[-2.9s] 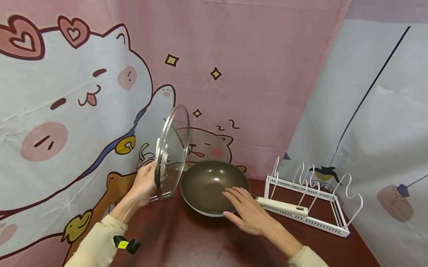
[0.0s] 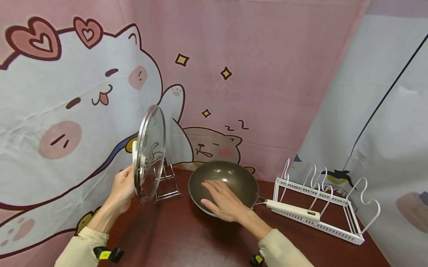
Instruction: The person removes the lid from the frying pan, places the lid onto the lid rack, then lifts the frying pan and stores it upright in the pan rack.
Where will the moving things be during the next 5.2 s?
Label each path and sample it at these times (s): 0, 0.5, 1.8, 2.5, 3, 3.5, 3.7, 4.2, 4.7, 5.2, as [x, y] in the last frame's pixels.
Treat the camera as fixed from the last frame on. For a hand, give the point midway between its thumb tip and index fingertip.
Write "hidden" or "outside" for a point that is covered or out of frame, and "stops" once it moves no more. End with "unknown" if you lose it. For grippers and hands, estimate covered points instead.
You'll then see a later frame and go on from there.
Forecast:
right hand: [206, 192] [199, 189] [179, 187] [176, 184] [175, 181] [176, 174] stops

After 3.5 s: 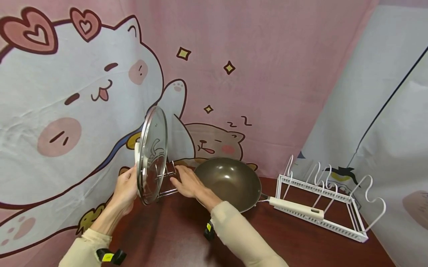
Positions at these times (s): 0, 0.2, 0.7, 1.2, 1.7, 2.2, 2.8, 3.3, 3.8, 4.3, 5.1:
left hand: [145, 170] [145, 171] [146, 171] [146, 171] [146, 173] [145, 173] [145, 172] [145, 171] [145, 167] [146, 164] [149, 162]

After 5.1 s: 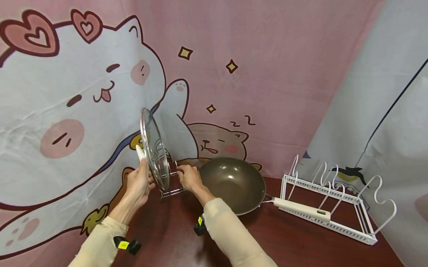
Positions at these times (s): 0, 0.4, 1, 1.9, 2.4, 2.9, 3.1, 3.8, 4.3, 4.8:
glass lid with white handle: [154, 151] [156, 151] [158, 154] [158, 158] [159, 161] stops
left hand: [152, 163] [154, 163] [156, 166] [156, 171] [157, 172] [158, 174] [158, 174] [159, 174] [160, 172] [159, 171]

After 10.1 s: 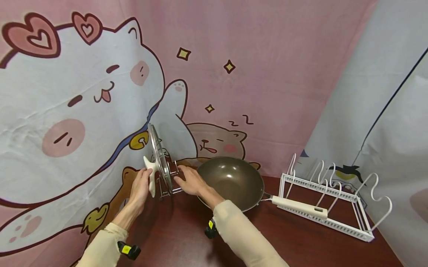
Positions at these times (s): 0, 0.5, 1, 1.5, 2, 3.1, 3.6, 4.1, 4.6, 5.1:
right hand: [181, 171] [186, 175] [191, 185] [202, 193] [220, 194] [252, 200] [266, 201] [281, 202] [288, 206] [291, 207]

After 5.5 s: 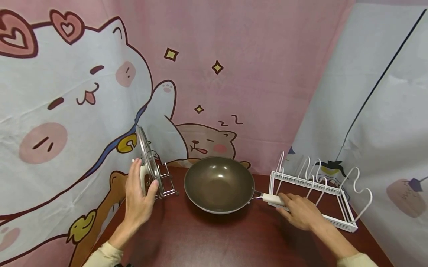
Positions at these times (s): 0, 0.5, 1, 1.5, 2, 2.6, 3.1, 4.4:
left hand: [152, 171] [156, 171] [163, 171] [173, 174] [185, 178] [197, 182] [202, 185] [199, 197]

